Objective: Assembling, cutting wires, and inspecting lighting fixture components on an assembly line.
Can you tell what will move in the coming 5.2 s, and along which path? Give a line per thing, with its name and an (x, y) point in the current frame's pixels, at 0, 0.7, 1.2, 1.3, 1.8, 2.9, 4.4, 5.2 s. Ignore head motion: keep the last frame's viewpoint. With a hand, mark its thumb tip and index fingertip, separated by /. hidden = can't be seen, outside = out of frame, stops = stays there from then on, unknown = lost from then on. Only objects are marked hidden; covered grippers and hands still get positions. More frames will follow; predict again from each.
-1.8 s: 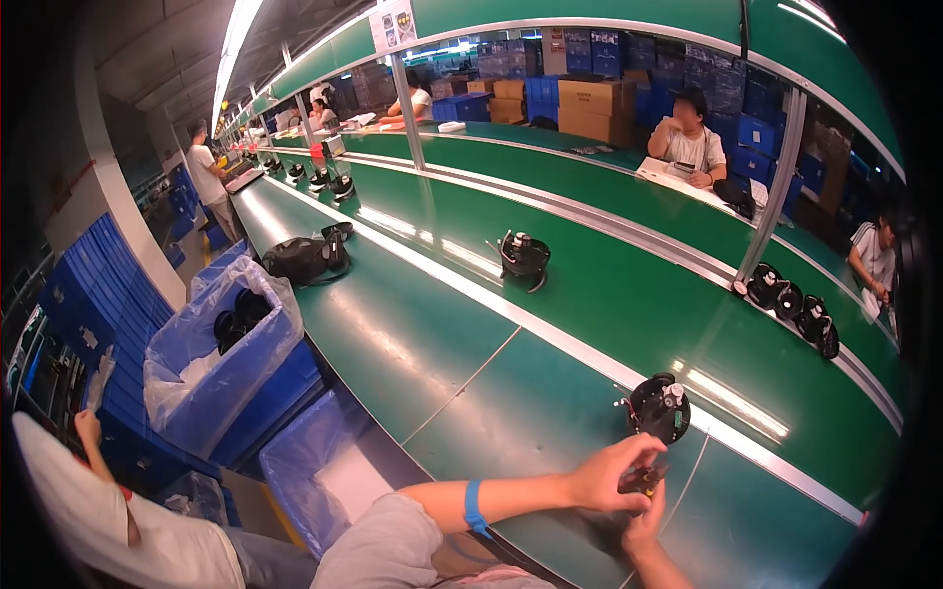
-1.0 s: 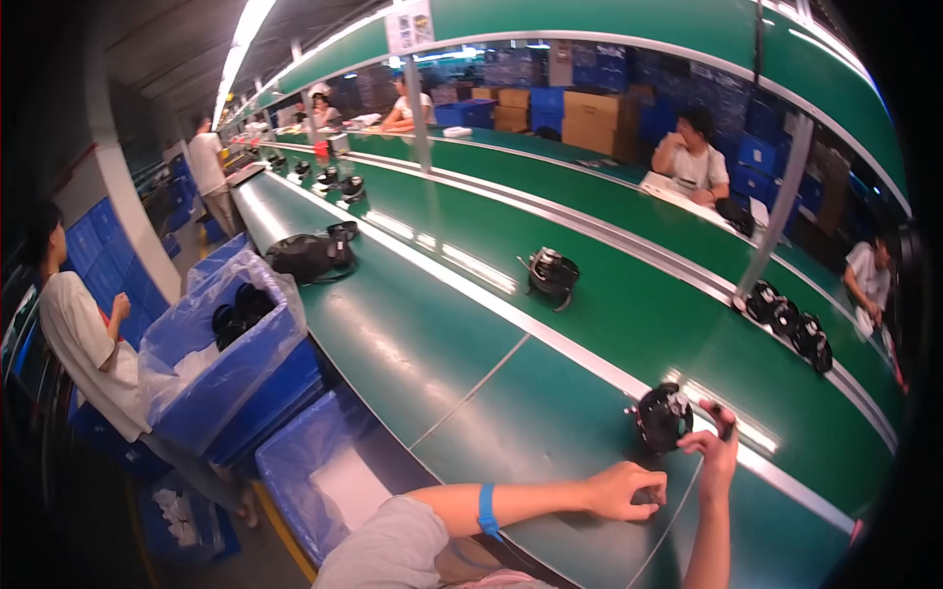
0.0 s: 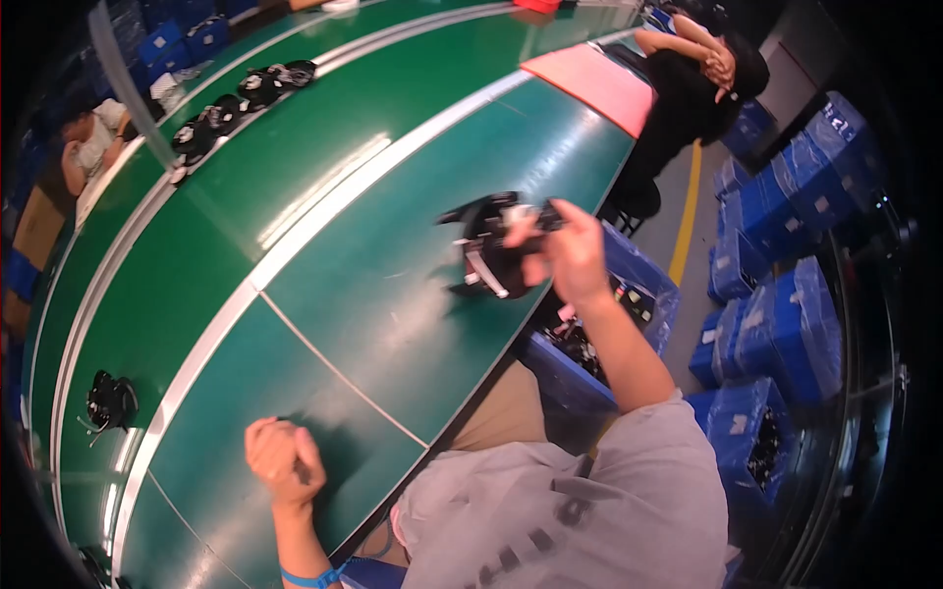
black round lamp housing with wires: (498, 246) (611, 338) hidden hidden hidden hidden hidden hidden
black round lamp housing with wires: (109, 402) (109, 402) (109, 402) (109, 402) (109, 402) (538, 232) hidden hidden
black-handled wire cutters: (299, 465) (321, 451) (344, 440) (342, 441) (346, 428) (335, 442) (343, 432) (188, 453)
left hand: (298, 431)/(302, 445) (326, 426)/(321, 441) (376, 432)/(351, 415) (377, 429)/(350, 396) (371, 421)/(353, 400) (362, 431)/(344, 416) (368, 420)/(343, 402) (152, 434)/(183, 425)
right hand: (547, 230)/(526, 220) (632, 322)/(632, 322) (630, 277)/(634, 263) (596, 247)/(598, 223) (163, 347)/(147, 342) (588, 202)/(575, 181) (652, 266)/(655, 260) (192, 402)/(194, 423)

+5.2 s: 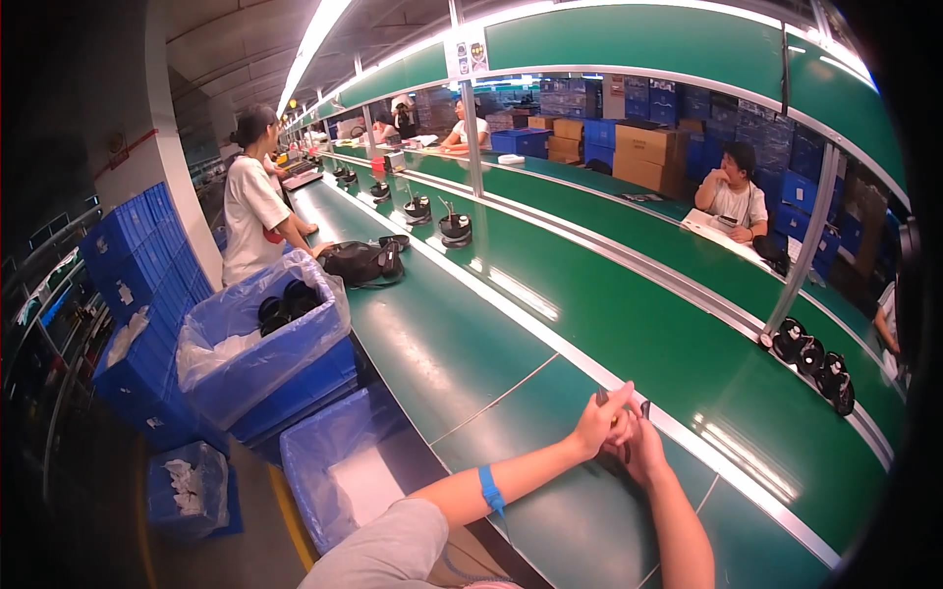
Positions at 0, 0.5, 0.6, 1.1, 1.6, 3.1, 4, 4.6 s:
black-handled wire cutters: (611, 418) (609, 411) (627, 408) (621, 417) (620, 419) (628, 416) (638, 419) (631, 428)
left hand: (627, 385)/(634, 417) (619, 388)/(627, 375) (630, 399)/(632, 379) (628, 397)/(629, 409) (625, 396)/(628, 413) (636, 391)/(639, 411) (653, 400)/(650, 412) (645, 422)/(648, 416)
right hand: (636, 415)/(613, 412) (629, 409)/(601, 414) (646, 405)/(617, 411) (710, 549)/(730, 533) (641, 583)/(672, 560) outside outside (666, 449)/(677, 422)

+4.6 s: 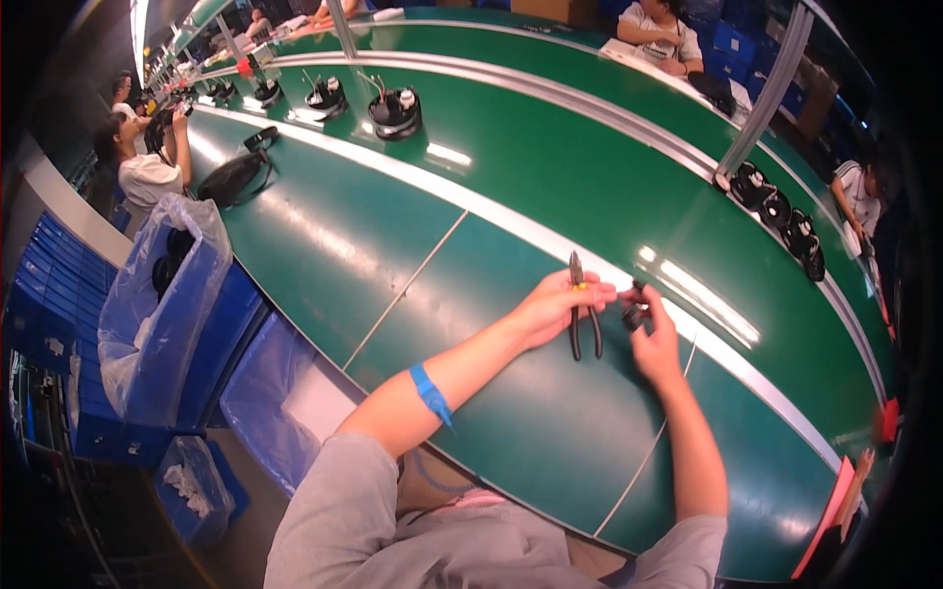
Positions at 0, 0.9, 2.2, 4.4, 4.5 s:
right hand: (630, 318)/(638, 285) (625, 323)/(637, 294) (624, 326)/(627, 301) (636, 330)/(637, 307) (636, 331)/(637, 307)

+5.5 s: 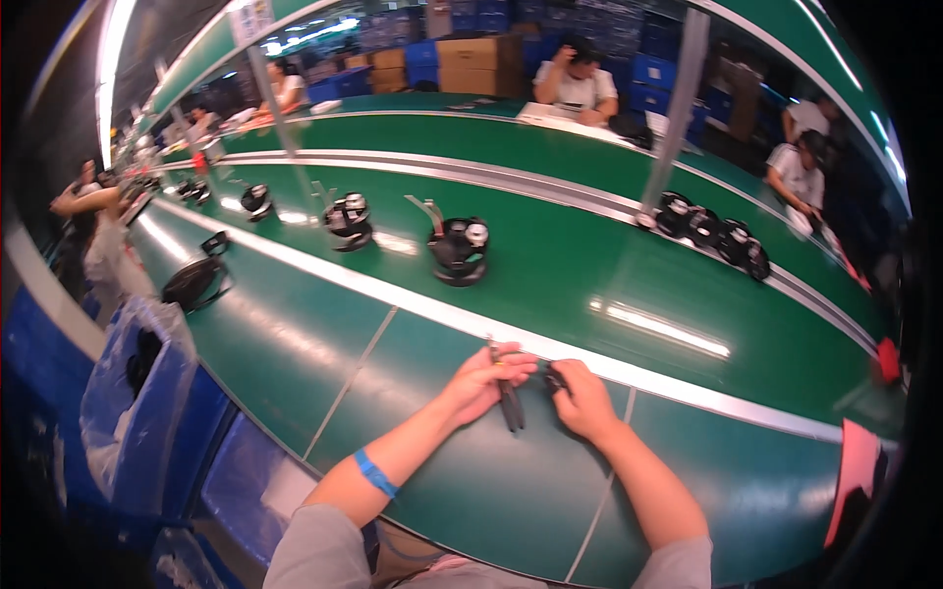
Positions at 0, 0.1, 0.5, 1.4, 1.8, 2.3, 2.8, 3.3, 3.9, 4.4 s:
black-handled wire cutters: (502, 380) (499, 379) (498, 380) (507, 376) (506, 376) (505, 377) (511, 376) (516, 376) (516, 374) (526, 377)
black round lamp housing with wires: (458, 250) (458, 250) (458, 250) (458, 250) (458, 250) (458, 250) (458, 250) (547, 286) (698, 423) (704, 422)
left hand: (515, 367)/(520, 346) (511, 369)/(514, 346) (508, 370)/(516, 349) (518, 368)/(522, 343) (514, 365)/(525, 345) (517, 366)/(522, 344) (522, 361)/(533, 344) (527, 367)/(540, 352) (529, 366)/(539, 350) (535, 365)/(547, 355)
right hand: (563, 390)/(557, 368) (557, 388)/(553, 367) (555, 391)/(552, 370) (562, 388)/(558, 367) (560, 387)/(557, 369) (560, 389)/(557, 371) (565, 311)/(555, 300) (605, 283)/(595, 269) (726, 409)/(724, 384) (497, 258)/(492, 241)

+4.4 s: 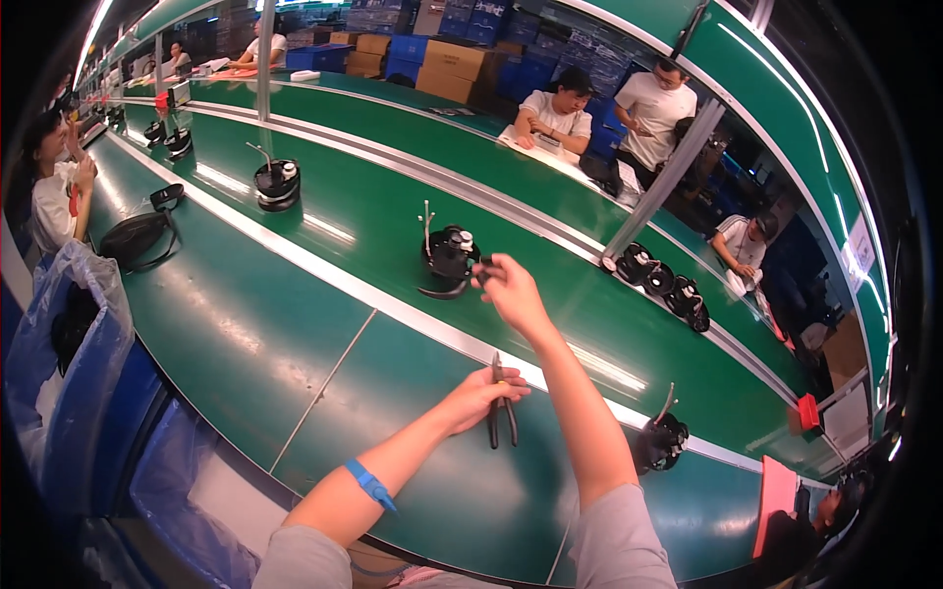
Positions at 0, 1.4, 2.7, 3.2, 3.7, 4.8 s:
black-handled wire cutters: (500, 395) (476, 380) (100, 275) (102, 240) (103, 243) (87, 248)
left hand: (513, 385)/(518, 375) (499, 384)/(489, 354) (103, 284)/(102, 273) (104, 248)/(101, 239) (97, 255)/(94, 247) (93, 260)/(84, 245)
right hand: (488, 278)/(483, 260) (513, 427)/(512, 410) (506, 440)/(490, 447) (507, 450)/(496, 459) (500, 460)/(493, 461) (489, 459)/(480, 460)

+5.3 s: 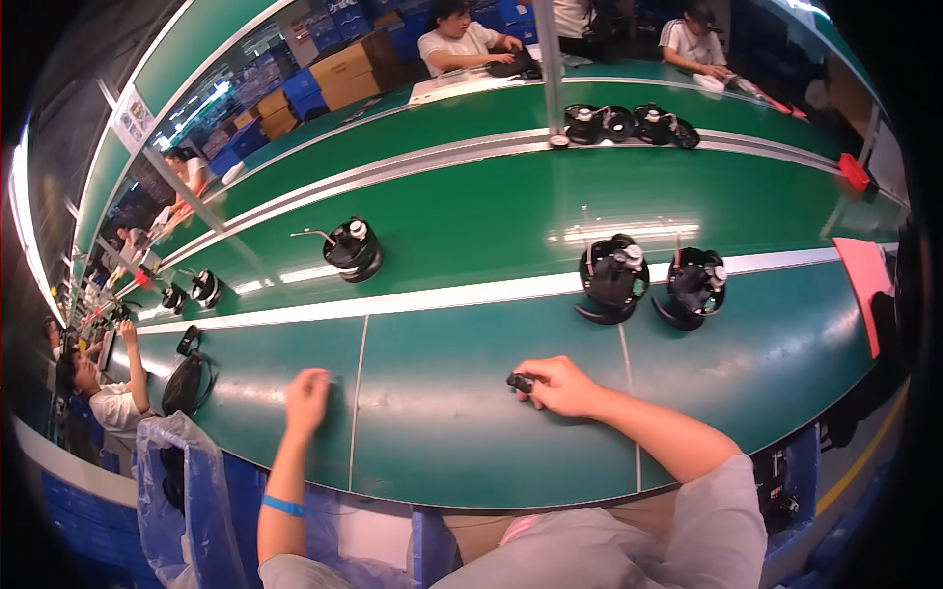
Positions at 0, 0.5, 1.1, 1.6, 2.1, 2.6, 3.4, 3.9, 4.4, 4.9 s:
black round lamp housing with wires: (693, 287) (693, 287) (693, 287) (693, 287) (693, 287) (713, 333) (771, 470) hidden hidden hidden
black round lamp housing with wires: (613, 278) (613, 282) (781, 478) (756, 501) hidden hidden hidden hidden hidden hidden
black round lamp housing with wires: (352, 250) (352, 250) (352, 250) (352, 250) (352, 250) (352, 250) (352, 250) (352, 250) (352, 250) (535, 215)
left hand: (326, 377)/(326, 374) (526, 320)/(517, 317) (509, 321)/(507, 315) (513, 322)/(511, 316) (520, 325)/(517, 319) (520, 328)/(518, 319) (503, 323)/(501, 316) (528, 329)/(526, 321) (541, 327)/(538, 321) (541, 325)/(538, 320)
right hand: (531, 386)/(517, 381) (621, 274)/(620, 240) (805, 459)/(802, 446) (776, 487)/(781, 482) (812, 370)/(822, 347) (732, 317)/(724, 314) (789, 454)/(794, 453) (831, 437)/(840, 426) (603, 252)/(595, 246) (527, 209)/(524, 184)

